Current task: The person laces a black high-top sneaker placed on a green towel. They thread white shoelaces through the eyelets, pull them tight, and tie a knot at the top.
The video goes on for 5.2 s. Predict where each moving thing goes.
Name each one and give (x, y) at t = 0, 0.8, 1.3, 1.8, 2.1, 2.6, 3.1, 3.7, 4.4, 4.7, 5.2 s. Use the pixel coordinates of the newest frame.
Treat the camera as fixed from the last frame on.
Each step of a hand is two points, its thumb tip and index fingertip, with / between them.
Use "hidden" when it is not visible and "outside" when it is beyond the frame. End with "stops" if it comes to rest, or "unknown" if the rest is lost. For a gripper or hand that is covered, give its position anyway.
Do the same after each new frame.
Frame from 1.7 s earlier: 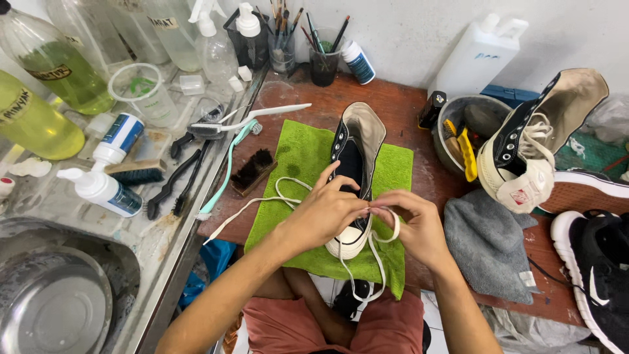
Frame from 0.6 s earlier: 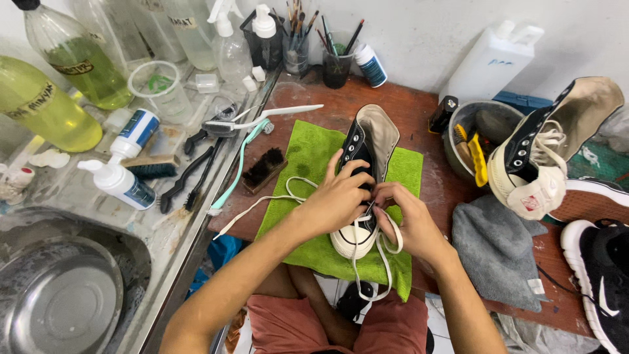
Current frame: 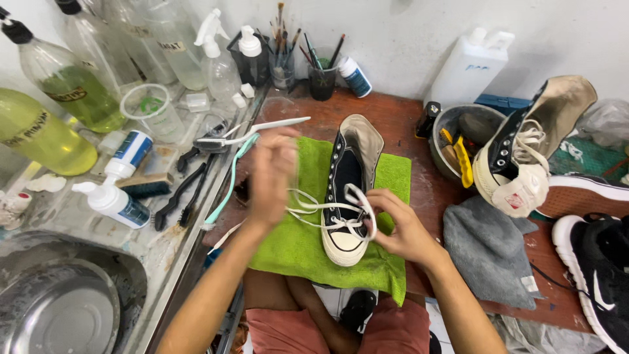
white shoelace: (339, 208) (307, 198) (338, 215) (336, 216) (336, 215) (337, 207) (351, 209) (333, 208) (334, 207) (340, 209) (347, 209)
left hand: (285, 149)/(295, 142) (221, 142)/(240, 148) (337, 217)/(341, 197) (330, 212)/(334, 203) (327, 212)/(334, 199) (334, 220)/(326, 204) (312, 216)/(316, 207) (301, 198)/(315, 196) (307, 188)/(319, 181) (311, 188)/(323, 180) (299, 179)/(310, 167)
right hand: (364, 221)/(360, 205) (369, 209)/(373, 191) (361, 222)/(361, 205) (364, 220)/(363, 212) (365, 220)/(368, 212) (377, 196)/(371, 194) (426, 227)/(422, 193) (340, 221)/(339, 215) (351, 227)/(344, 227) (363, 222)/(343, 216) (381, 244)/(369, 251)

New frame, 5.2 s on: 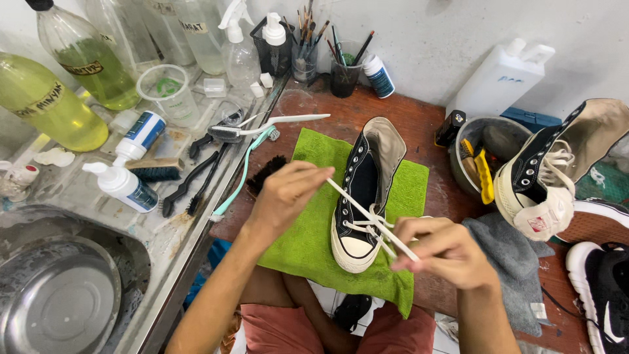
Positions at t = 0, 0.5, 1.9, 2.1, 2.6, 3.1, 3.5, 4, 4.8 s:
white shoelace: (371, 220) (374, 225) (379, 227) (363, 237) (371, 229) (387, 224) (367, 219) (403, 218) (377, 219)
left hand: (320, 182)/(333, 171) (290, 160)/(292, 146) (340, 217)/(343, 213) (340, 219)/(344, 213) (338, 219)/(342, 215) (335, 222)/(339, 220) (343, 220)/(343, 216) (347, 220)/(355, 207) (369, 221)/(368, 216)
right hand: (409, 264)/(395, 269) (468, 288)/(445, 292) (473, 172)/(474, 175) (364, 212)/(363, 206) (386, 201)/(382, 207) (460, 200)/(465, 188) (387, 204)/(384, 212) (501, 191)/(490, 212) (380, 227)/(374, 211)

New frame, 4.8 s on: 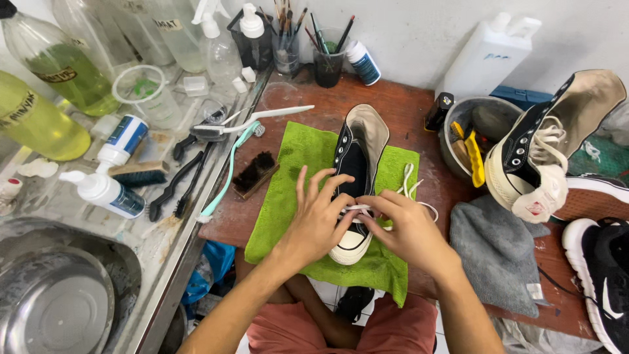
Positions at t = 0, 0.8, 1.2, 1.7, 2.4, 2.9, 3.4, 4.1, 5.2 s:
white shoelace: (362, 209) (389, 213) (389, 220) (388, 214) (384, 222) (377, 225) (357, 202) (345, 198) (392, 243)
left hand: (354, 212)/(352, 206) (397, 320)/(383, 309) (384, 225)/(389, 199) (361, 198)/(364, 191) (369, 201)/(372, 198) (361, 202)/(365, 198) (272, 154)/(278, 154) (296, 170)/(310, 178) (373, 237)/(389, 240)
right hand: (365, 217)/(357, 202) (417, 169)/(417, 166) (411, 191)/(411, 187) (413, 197)/(412, 189) (381, 205)/(379, 199) (372, 204)/(371, 196) (370, 204)/(367, 198) (371, 207)/(373, 207) (368, 233)/(366, 234)

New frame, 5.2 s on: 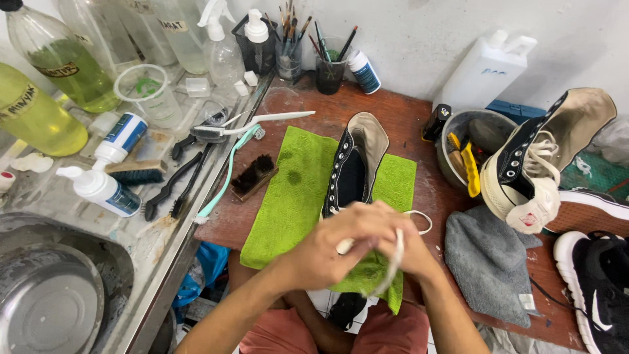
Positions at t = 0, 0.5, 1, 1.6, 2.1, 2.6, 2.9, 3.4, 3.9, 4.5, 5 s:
white shoelace: (393, 251) (396, 221) (357, 221) (349, 221) (342, 223) (344, 224) (369, 208) (345, 215) (347, 216) (377, 205) (356, 211)
left hand: (375, 243)/(393, 247) (354, 227)/(352, 224) (345, 253)/(346, 236) (318, 204)/(327, 196) (321, 203)/(328, 198) (322, 199)/(344, 189) (316, 203)/(340, 186) (335, 203)/(338, 199) (335, 204)/(333, 202) (339, 209)/(348, 194) (351, 204)/(351, 202)
right hand: (369, 240)/(366, 241) (487, 185)/(466, 201) (362, 220)/(360, 215) (351, 219)/(349, 208) (345, 206)/(342, 201) (345, 200)/(345, 198) (466, 160)/(467, 162) (353, 199)/(356, 189) (355, 202)/(359, 202) (484, 169)/(475, 175) (363, 198)/(359, 192)

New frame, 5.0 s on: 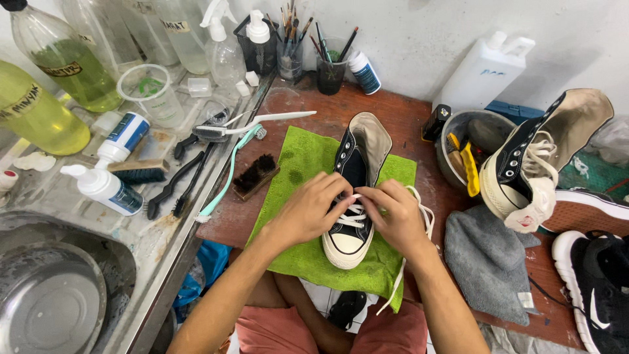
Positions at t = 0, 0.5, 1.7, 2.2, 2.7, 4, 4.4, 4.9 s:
white shoelace: (356, 208) (399, 226) (400, 226) (398, 226) (394, 221) (352, 195) (361, 200) (388, 208)
left hand: (351, 202)/(351, 200) (385, 280)/(372, 277) (370, 193)/(374, 193) (366, 200)/(371, 192) (364, 194)/(367, 195) (266, 137)/(282, 150) (344, 205)/(358, 196) (374, 201)/(379, 180)
right hand: (363, 196)/(359, 190) (435, 164)/(429, 158) (386, 197)/(387, 193) (382, 197)/(383, 191) (386, 189)/(384, 173) (374, 200)/(376, 197) (387, 186)/(382, 184) (383, 191)/(389, 182)

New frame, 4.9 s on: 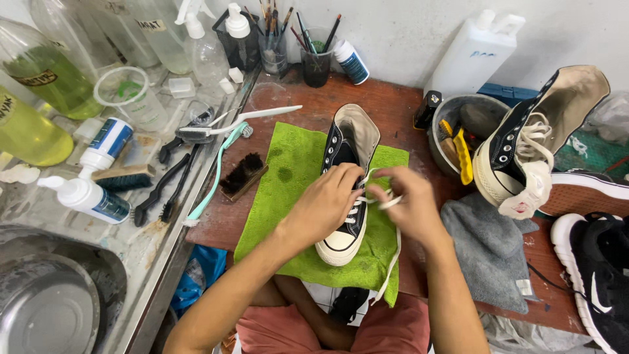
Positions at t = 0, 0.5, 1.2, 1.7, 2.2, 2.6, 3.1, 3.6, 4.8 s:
white shoelace: (375, 202) (381, 200) (374, 204) (325, 194) (339, 206) (335, 202) (326, 204) (326, 213) (357, 192)
black high-top sneaker: (346, 183) (344, 183) (345, 184) (339, 185) (336, 185) (336, 185) (336, 185) (333, 188) (339, 186)
left hand: (360, 195)/(365, 174) (356, 188)/(357, 182) (358, 204)/(360, 199) (264, 155)/(268, 139) (325, 196)/(340, 186) (285, 157)/(293, 143) (235, 138)/(239, 119) (306, 183)/(308, 175) (315, 192)/(327, 175)
right hand: (370, 185)/(375, 176) (386, 183)/(386, 181) (388, 180)/(379, 171) (345, 199)/(340, 198) (355, 212)/(353, 212) (389, 232)/(371, 240) (386, 250)/(394, 263) (327, 189)/(324, 184) (567, 157)/(564, 165)

